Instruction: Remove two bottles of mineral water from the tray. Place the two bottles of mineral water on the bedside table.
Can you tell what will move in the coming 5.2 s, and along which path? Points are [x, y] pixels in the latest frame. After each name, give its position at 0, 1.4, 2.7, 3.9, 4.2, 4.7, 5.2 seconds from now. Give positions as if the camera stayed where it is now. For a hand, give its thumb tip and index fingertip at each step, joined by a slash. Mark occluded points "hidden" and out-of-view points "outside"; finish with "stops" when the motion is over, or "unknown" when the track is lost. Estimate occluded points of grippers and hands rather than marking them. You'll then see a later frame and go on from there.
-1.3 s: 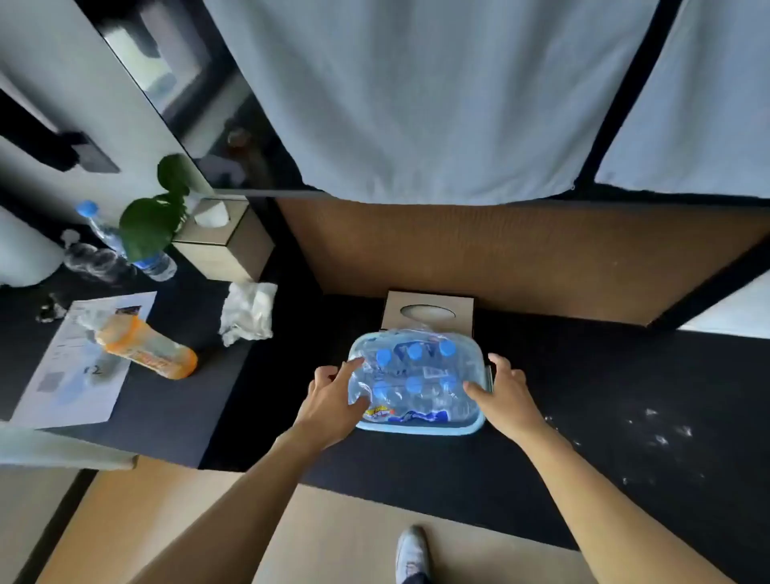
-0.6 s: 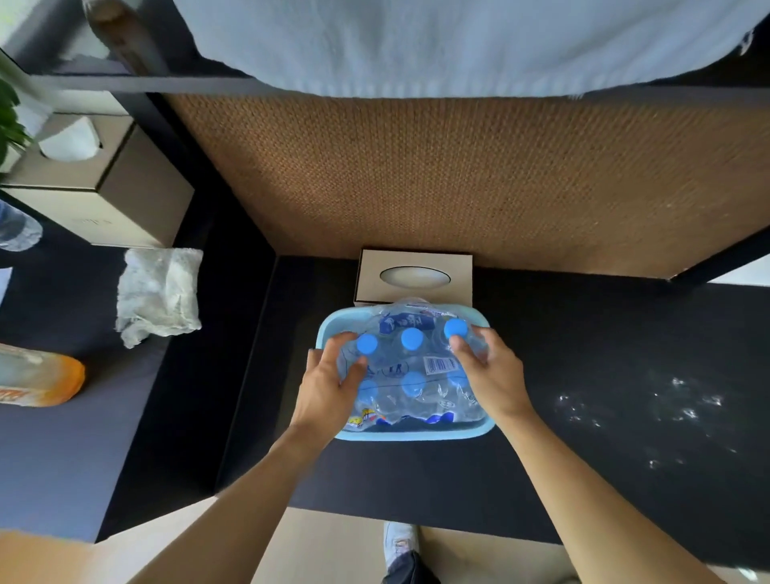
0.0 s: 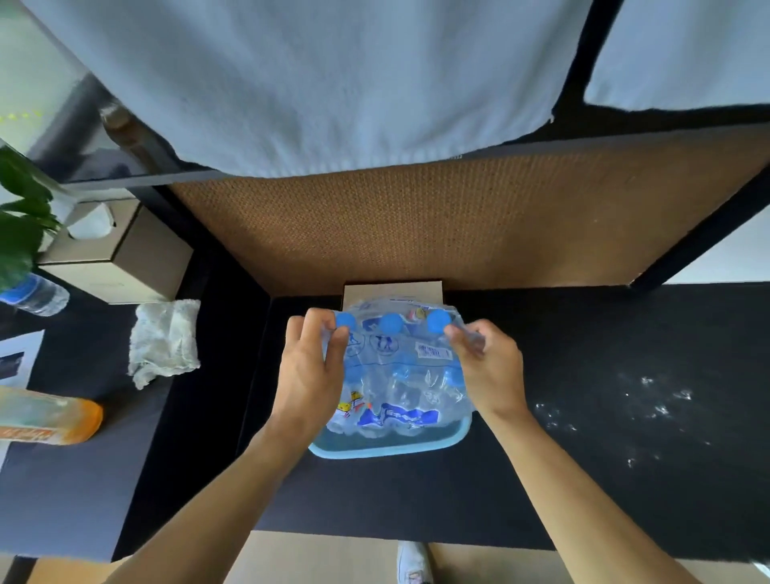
plastic-wrapped pack of water bottles: [392, 371] [744, 394] [734, 396] hidden hidden hidden hidden
water bottle with blue cap: [349, 340] [707, 377] [695, 375] hidden hidden hidden hidden
water bottle with blue cap: [391, 337] [734, 370] [730, 373] hidden hidden hidden hidden
water bottle with blue cap: [436, 337] outside hidden hidden hidden hidden hidden
left hand: [338, 328]/[338, 330] [713, 395]/[667, 355] [691, 370]/[672, 351] unknown
right hand: [446, 324]/[452, 344] outside [719, 368]/[731, 357] unknown

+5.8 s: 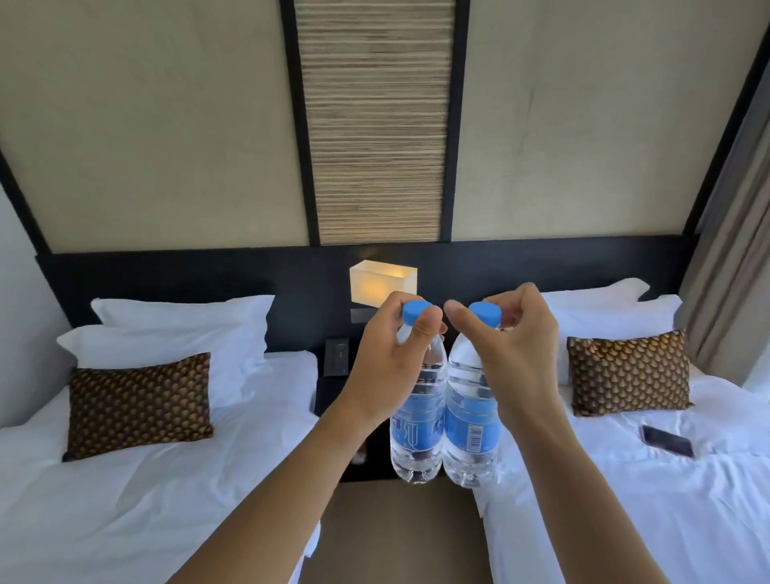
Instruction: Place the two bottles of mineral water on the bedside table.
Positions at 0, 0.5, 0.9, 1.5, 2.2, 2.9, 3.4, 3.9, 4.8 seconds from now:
water bottle with blue cap: [417, 395] [416, 279] [431, 271] [431, 332] [418, 347] stops
water bottle with blue cap: [474, 397] [443, 288] [452, 276] [446, 334] [431, 348] stops
left hand: [434, 306]/[436, 316] [423, 224]/[424, 236] [436, 227]/[437, 237] [436, 311]/[436, 313] [422, 329]/[421, 330] [421, 342]/[420, 331] stops
right hand: [448, 303]/[486, 313] [430, 232]/[445, 237] [441, 233]/[452, 236] [438, 307]/[446, 311] [425, 326]/[432, 328] [424, 331]/[433, 327] [428, 332]/[429, 327] stops

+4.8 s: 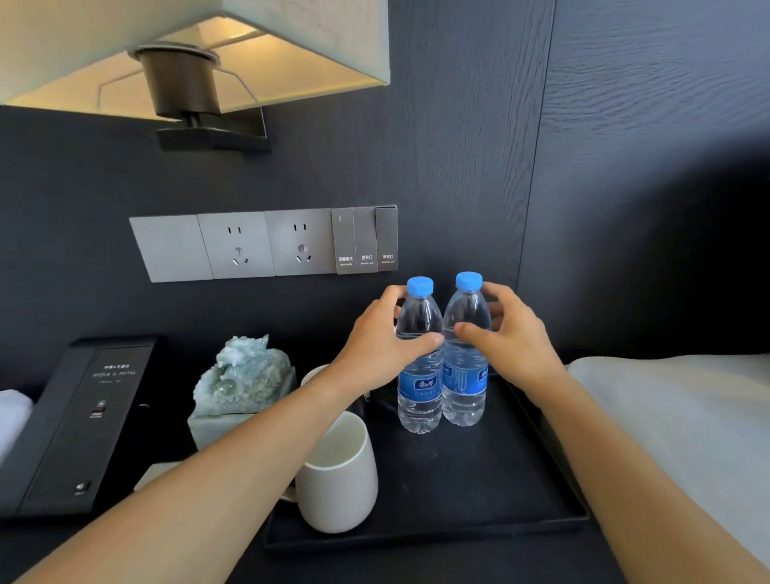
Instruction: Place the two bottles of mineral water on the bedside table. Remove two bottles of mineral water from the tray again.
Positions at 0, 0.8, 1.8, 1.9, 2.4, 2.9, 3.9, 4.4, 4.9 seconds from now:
water bottle with blue cap: [420, 358] [418, 353] [418, 350] [419, 350] [410, 345] [410, 345] hidden hidden hidden
left hand: [442, 337]/[419, 293] [435, 332]/[410, 286] [424, 331]/[415, 283] [425, 331]/[414, 280] [423, 315]/[410, 285] unknown
right hand: [460, 325]/[477, 285] [469, 333]/[456, 296] [462, 337]/[470, 292] [460, 336]/[473, 293] [496, 321]/[513, 303] unknown

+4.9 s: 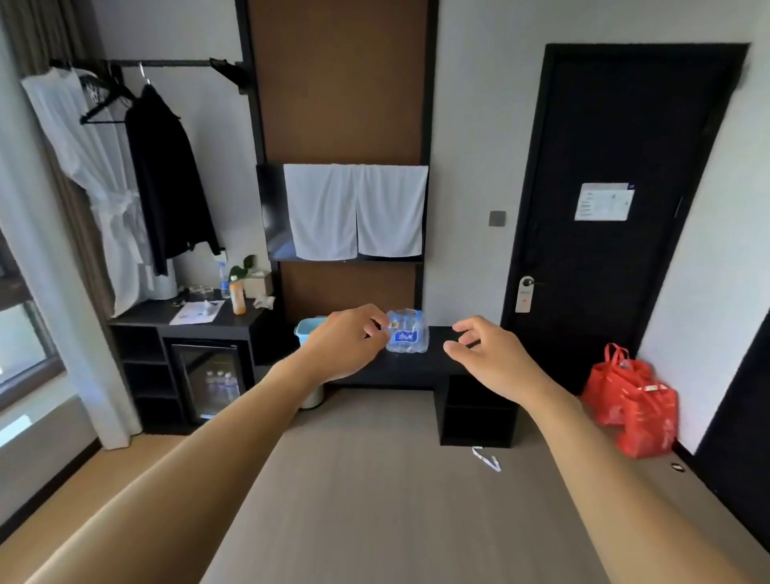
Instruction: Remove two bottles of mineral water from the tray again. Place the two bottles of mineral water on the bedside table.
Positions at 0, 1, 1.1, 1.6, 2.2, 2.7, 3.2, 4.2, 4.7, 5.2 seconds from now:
water bottle with blue cap: hidden hidden hidden [405, 316] [406, 313] [406, 320] [408, 291] [470, 225] [448, 355] hidden
water bottle with blue cap: hidden [412, 304] [412, 304] [413, 313] [414, 323] [414, 325] [419, 291] [476, 241] [401, 401] hidden
left hand: [385, 331]/[390, 330] [392, 263]/[394, 262] [393, 271]/[395, 270] [403, 308]/[408, 310] [404, 315]/[411, 316] [404, 323]/[409, 322] [411, 294]/[413, 293] [478, 206]/[482, 213] [446, 307]/[448, 319] unknown
right hand: [445, 343]/[451, 328] [409, 265]/[410, 264] [410, 271]/[411, 270] [414, 303]/[415, 303] [413, 317]/[417, 315] [411, 319]/[414, 316] [418, 285]/[421, 284] [470, 205]/[479, 207] [423, 288]/[444, 297] unknown

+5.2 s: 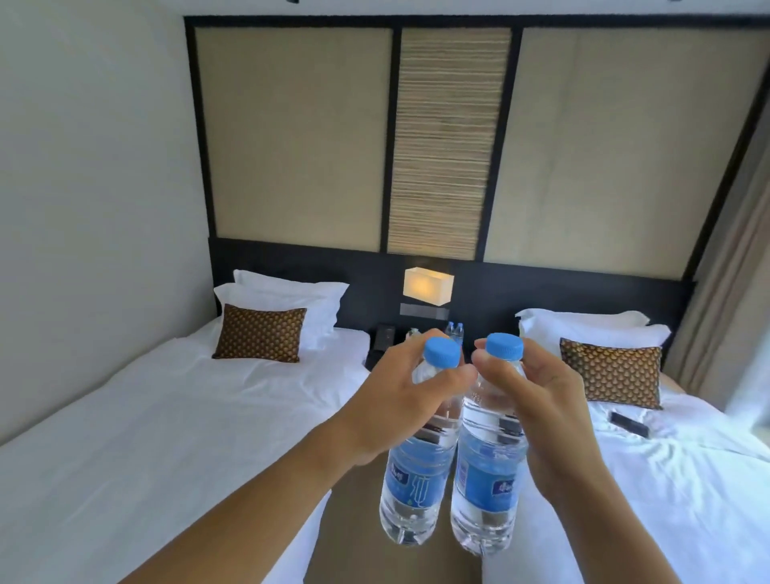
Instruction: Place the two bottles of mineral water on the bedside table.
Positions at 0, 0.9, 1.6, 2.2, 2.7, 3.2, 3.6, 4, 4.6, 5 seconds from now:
water bottle with blue cap: [421, 446] [443, 259] [451, 310] [448, 339] stops
water bottle with blue cap: [491, 448] [459, 250] [460, 306] [456, 339] stops
left hand: [472, 361]/[468, 365] [455, 235]/[453, 239] [457, 299]/[455, 300] [455, 329]/[454, 330] [453, 329]/[450, 327] stops
right hand: [479, 355]/[471, 346] [458, 229]/[459, 230] [459, 295]/[460, 294] [456, 329]/[456, 328] [456, 331]/[458, 329] [458, 332]/[460, 330] [455, 335]/[460, 329] stops

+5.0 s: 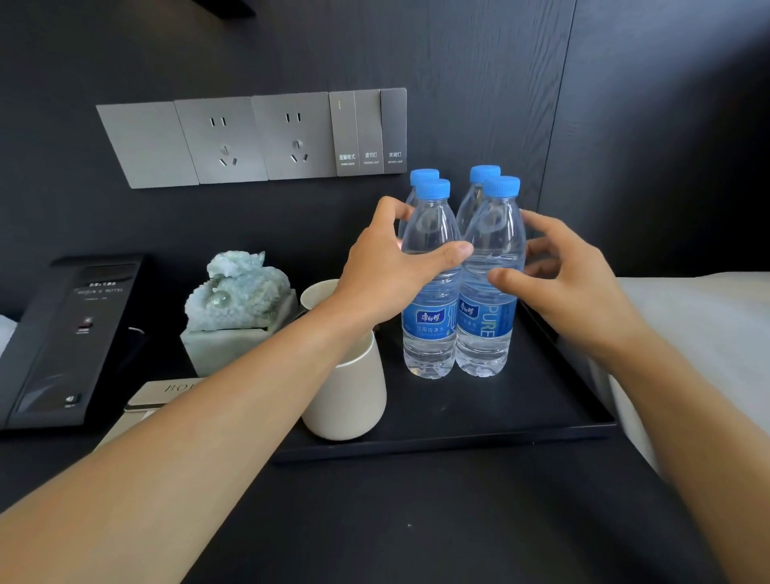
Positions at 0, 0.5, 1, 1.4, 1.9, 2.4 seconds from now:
right hand: [493, 271]/[512, 211] [488, 278]/[510, 217] [478, 285]/[504, 234] [490, 290]/[511, 235] [485, 285]/[507, 238] [487, 285]/[503, 237]

